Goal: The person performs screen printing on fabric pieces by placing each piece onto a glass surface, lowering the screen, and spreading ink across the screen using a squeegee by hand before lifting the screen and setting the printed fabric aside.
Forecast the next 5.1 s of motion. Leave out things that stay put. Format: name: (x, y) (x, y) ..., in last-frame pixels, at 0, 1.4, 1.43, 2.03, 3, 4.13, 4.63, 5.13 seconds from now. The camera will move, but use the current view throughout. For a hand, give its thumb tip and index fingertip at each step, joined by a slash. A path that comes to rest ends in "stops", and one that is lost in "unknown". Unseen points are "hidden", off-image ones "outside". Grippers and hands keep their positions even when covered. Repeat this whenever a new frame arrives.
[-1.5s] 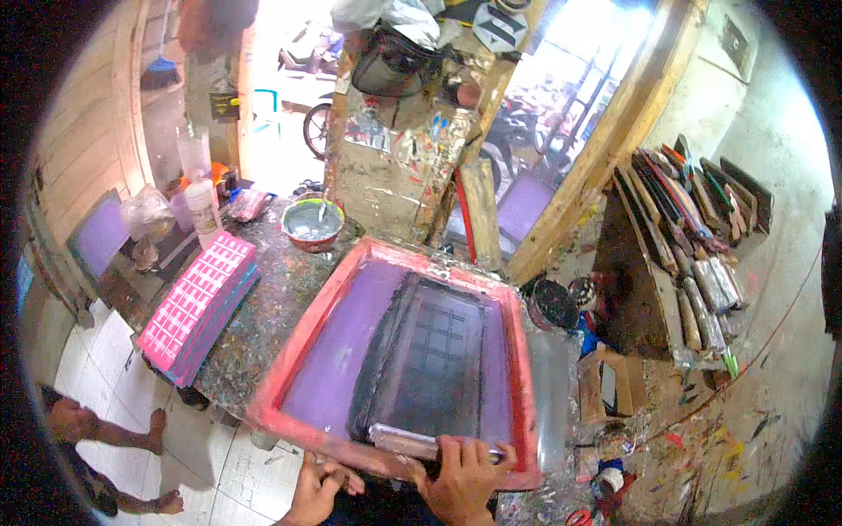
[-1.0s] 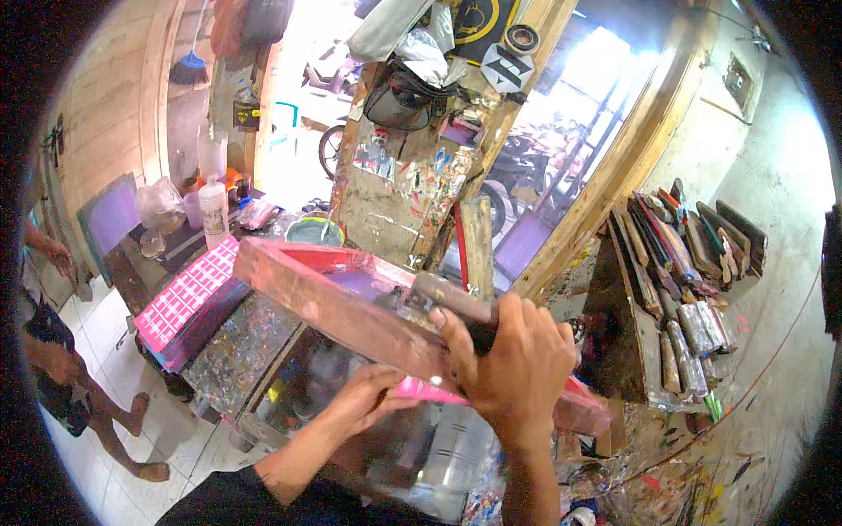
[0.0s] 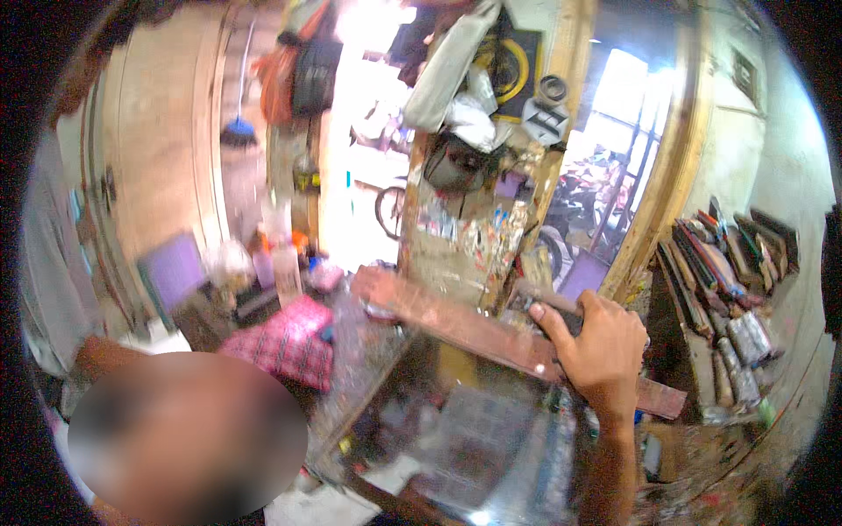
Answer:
red wooden screen frame with purple mesh: (507, 339) (489, 298) (490, 298) (501, 281) (517, 269) (522, 278) hidden hidden
pink plaid fabric piece: (279, 352) (150, 283) stops
pink plaid fabric piece: (303, 316) (259, 352) (260, 350) (403, 456) (466, 441) stops
left hand: (377, 458)/(410, 437) (280, 372)/(268, 357) (279, 371)/(268, 357) (411, 485)/(410, 475) (420, 473)/(433, 450) stops
right hand: (539, 307)/(585, 320) (574, 237)/(599, 231) (574, 237)/(599, 230) (541, 223)/(560, 213) (541, 198)/(544, 194) (549, 191)/(557, 189) unknown

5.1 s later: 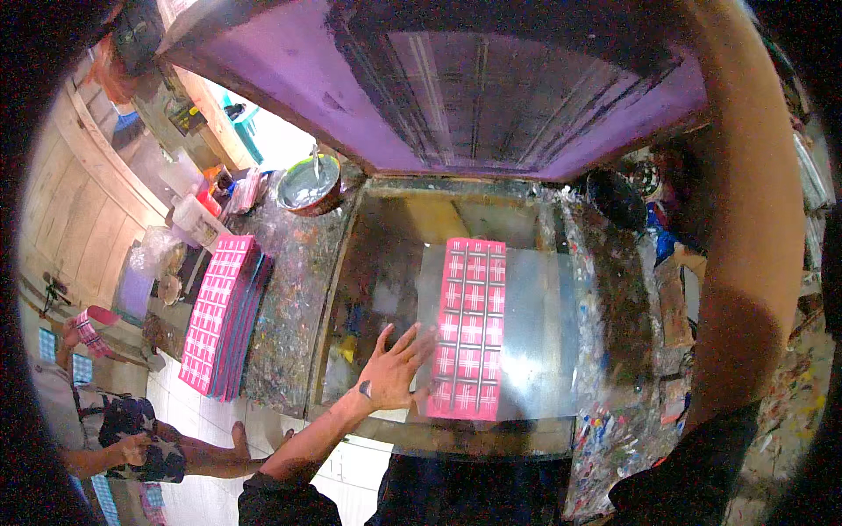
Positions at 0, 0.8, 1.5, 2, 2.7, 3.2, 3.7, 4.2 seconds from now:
red wooden screen frame with purple mesh: hidden (471, 71) (452, 328) (450, 313) (463, 320) (392, 329) (433, 74) (461, 59)
wooden squeegee: hidden outside (449, 416) (466, 266) (468, 432) (467, 342) outside outside
clear plastic alignment film: (497, 331) (549, 336) (498, 330) stops
pink plaid fabric piece: (470, 329) (471, 327) hidden hidden hidden hidden (393, 324) (194, 290)
left hand: (431, 383)/(434, 343) (514, 365)/(513, 343) (389, 446)/(383, 429) (395, 447)/(400, 442) (395, 456)/(403, 456) (396, 349)/(406, 334) (325, 357)/(326, 352) (243, 323)/(235, 309)

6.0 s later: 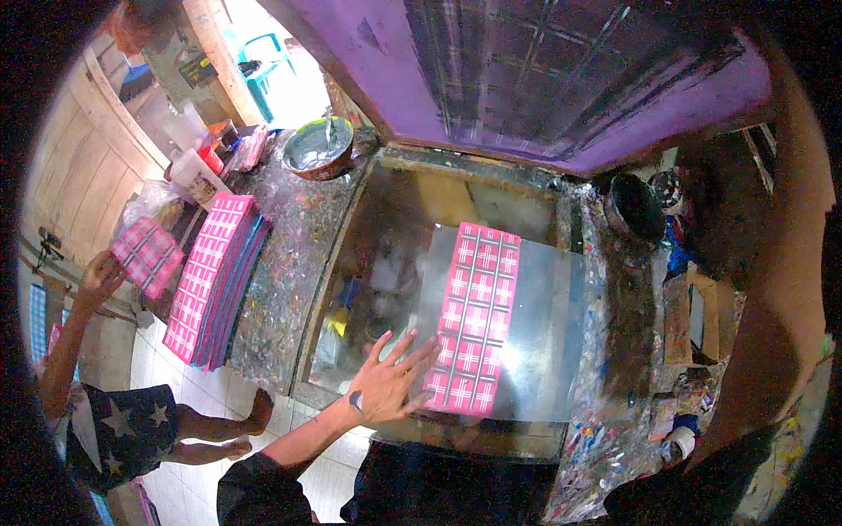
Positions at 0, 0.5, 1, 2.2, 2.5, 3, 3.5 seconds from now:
red wooden screen frame with purple mesh: hidden hidden hidden (460, 295) (458, 307) (464, 320) (456, 245)
wooden squeegee: hidden hidden hidden (511, 206) (492, 270) (464, 437) (599, 101)
pink plaid fabric piece: (474, 320) (475, 317) (475, 325) hidden hidden hidden (488, 268)
left hand: (427, 394)/(438, 352) (428, 392)/(438, 348) (426, 386)/(433, 346) (394, 431)/(391, 413) (390, 450)/(387, 435) (375, 446)/(380, 429) (465, 261)/(493, 259)

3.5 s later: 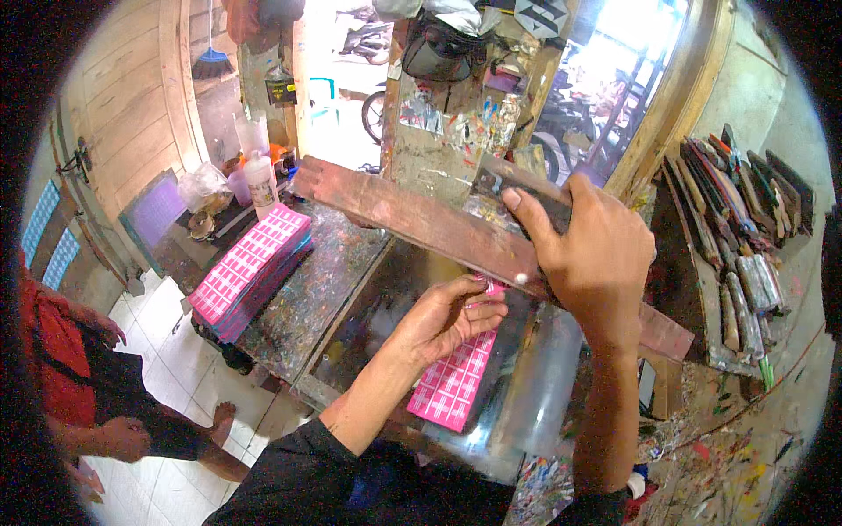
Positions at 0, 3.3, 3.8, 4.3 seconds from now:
red wooden screen frame with purple mesh: (487, 250) (512, 168) (440, 336) (445, 342)
wooden squeegee: (546, 204) hidden (444, 404) (481, 300)
left hand: (475, 283)/(491, 287) (438, 403)/(440, 372) (359, 412)/(353, 390) (362, 439)/(366, 431)
right hand: (521, 197)/(573, 209) (560, 70)/(578, 75) (424, 402)/(455, 396) (468, 303)/(479, 298)

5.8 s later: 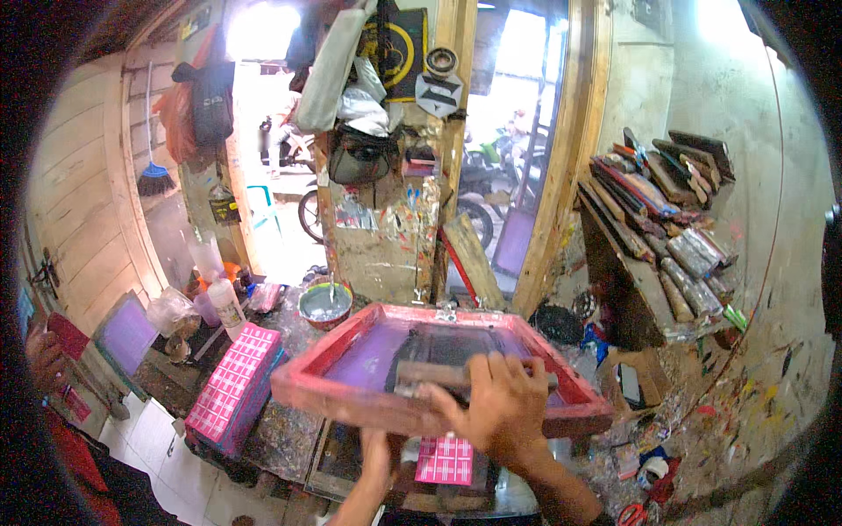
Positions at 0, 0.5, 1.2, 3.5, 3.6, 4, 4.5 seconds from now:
red wooden screen frame with purple mesh: (441, 368) (466, 315) (466, 251) (462, 256) (464, 254) (409, 375) (436, 411)
wooden squeegee: (467, 379) (476, 285) (513, 190) hidden hidden (471, 383) (439, 454)
pink plaid fabric piece: hidden hidden (263, 374) (168, 499) (168, 499) hidden hidden
pink plaid fabric piece: (445, 458) (445, 458) (445, 458) (457, 420) (458, 419) (436, 460) hidden
left hand: (388, 416)/(393, 406) (431, 348)/(443, 342) (238, 357)/(238, 351) (426, 471)/(429, 444) (425, 469)/(428, 443) (407, 446)/(392, 423) (392, 505)/(394, 494)
right hand: (433, 390)/(478, 374) (445, 284)/(493, 280) (495, 189)/(525, 186) (463, 159)/(479, 156) (463, 160)/(483, 158) (447, 384)/(481, 376) (427, 453)/(438, 444)

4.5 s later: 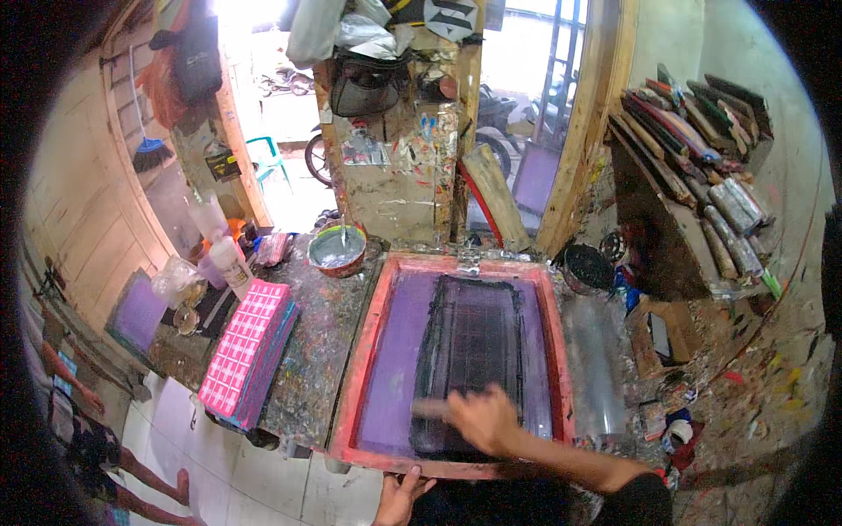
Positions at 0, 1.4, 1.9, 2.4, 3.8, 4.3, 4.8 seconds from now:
red wooden screen frame with purple mesh: (458, 362) (460, 369) (463, 357) (490, 296) (457, 187) (476, 176) (491, 168)
wooden squeegee: (463, 412) (482, 349) (486, 440) (521, 283) hidden hidden hidden
pink plaid fabric piece: (245, 346) (245, 346) (245, 346) (245, 346) (245, 346) (248, 336) (340, 379)
left hand: (413, 470)/(416, 456) (401, 494)/(419, 486) (418, 464)/(410, 446) (446, 331)/(469, 325) (167, 358)/(163, 358) (268, 352)/(255, 347) (378, 400)/(371, 402)
right hand: (450, 412)/(461, 400) (468, 354)/(486, 341) (467, 449)/(482, 423) (486, 307)/(540, 291) (533, 92)/(554, 101) (537, 95)/(560, 100) (518, 88)/(550, 97)

